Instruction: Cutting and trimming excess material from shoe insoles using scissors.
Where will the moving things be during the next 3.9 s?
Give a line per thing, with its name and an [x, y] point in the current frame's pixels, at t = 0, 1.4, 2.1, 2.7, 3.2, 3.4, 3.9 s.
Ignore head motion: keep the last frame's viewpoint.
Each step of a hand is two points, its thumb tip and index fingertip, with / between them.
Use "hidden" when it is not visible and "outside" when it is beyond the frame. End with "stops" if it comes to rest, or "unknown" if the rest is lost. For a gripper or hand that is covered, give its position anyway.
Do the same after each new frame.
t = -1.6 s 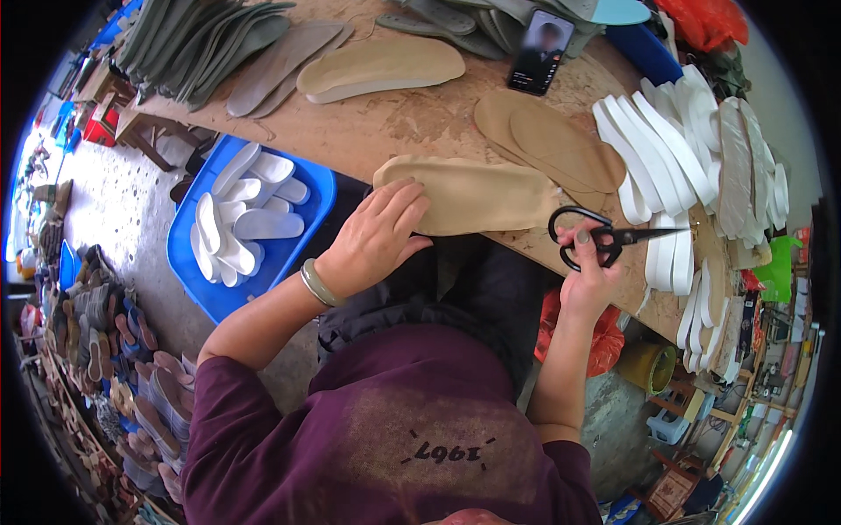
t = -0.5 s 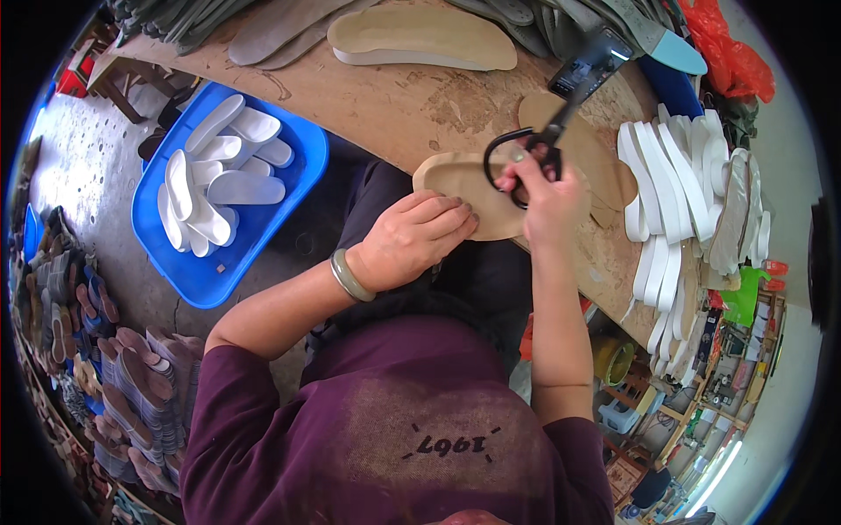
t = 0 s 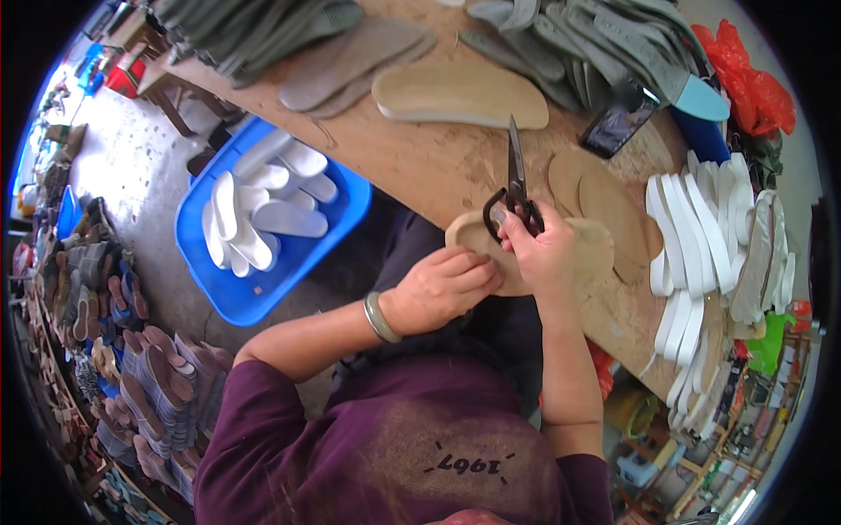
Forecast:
black scissors: [516, 194] [612, 248] [583, 281] [574, 269] [645, 254] [632, 256] [653, 254]
left hand: [474, 296]/[498, 276] [536, 315]/[558, 282] [537, 321]/[555, 288] [539, 316]/[558, 284] [540, 316]/[560, 284] [538, 317]/[558, 283] [536, 325]/[561, 288]
right hand: [504, 213]/[507, 201] [593, 247]/[600, 238] [575, 272]/[579, 252] [589, 269]/[588, 249] [627, 247]/[635, 238] [614, 256]/[625, 239] [644, 252]/[651, 244]

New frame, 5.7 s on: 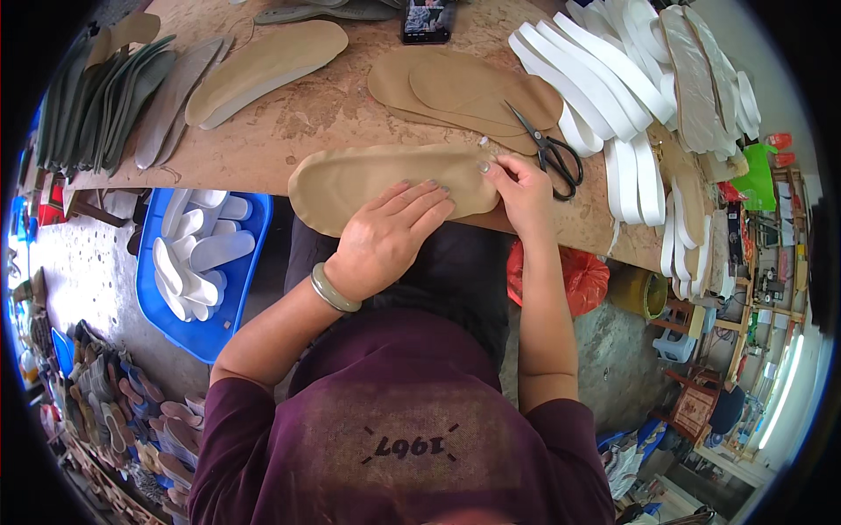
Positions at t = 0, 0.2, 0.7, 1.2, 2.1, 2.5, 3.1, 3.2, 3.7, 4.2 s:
tan fabric-covered insole: [394, 184] [394, 182] [397, 179] [401, 178] [326, 156] [294, 182] [292, 181] [305, 168] [343, 169] [345, 163]
left hand: [428, 226]/[445, 204] [425, 225]/[447, 200] [430, 224]/[453, 196] [432, 227]/[454, 198] [420, 273]/[414, 216] [386, 205]/[387, 175] [383, 218]/[382, 189] [385, 215]/[386, 189] [396, 214]/[417, 204] [405, 221]/[413, 207]
right hand: [488, 162]/[493, 158] [486, 162]/[486, 164] [484, 181]/[482, 161] [494, 176]/[495, 162] [464, 207]/[459, 160] [436, 207]/[443, 185] [434, 213]/[439, 204] [435, 215]/[442, 196] [472, 223]/[452, 187] [431, 234]/[444, 173]

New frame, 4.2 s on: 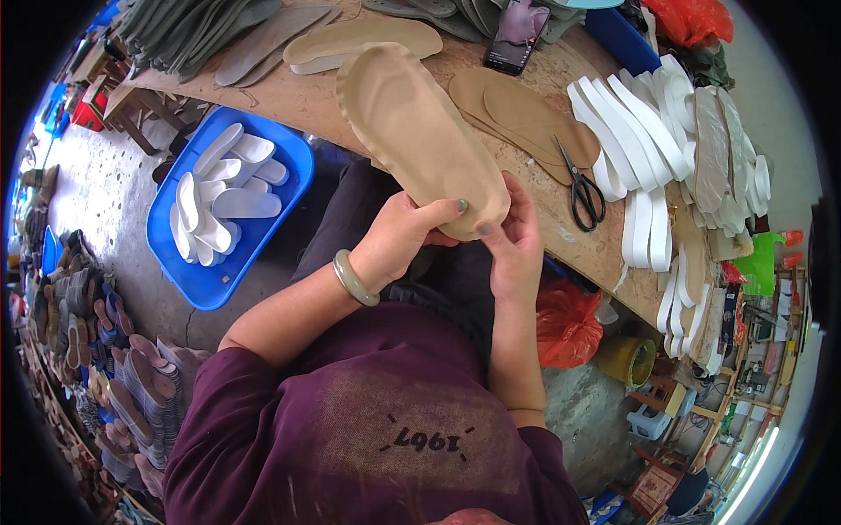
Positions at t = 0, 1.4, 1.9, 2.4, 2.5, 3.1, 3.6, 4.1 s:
tan fabric-covered insole: [422, 139] [418, 134] [456, 141] [507, 142] [515, 145] [513, 220] [495, 234] [484, 251]
left hand: [460, 200]/[464, 197] [446, 200]/[452, 199] [465, 217]/[469, 211] [480, 197]/[475, 179] [480, 179]/[474, 160] [484, 210]/[483, 197] [486, 205]/[482, 193] [489, 168]/[499, 178]
right hand: [480, 217]/[498, 176] [480, 223]/[481, 225] [499, 224]/[502, 192] [508, 227]/[522, 199] [509, 231]/[524, 202] [544, 206]/[573, 177] [552, 207]/[549, 194] [554, 193]/[542, 181]

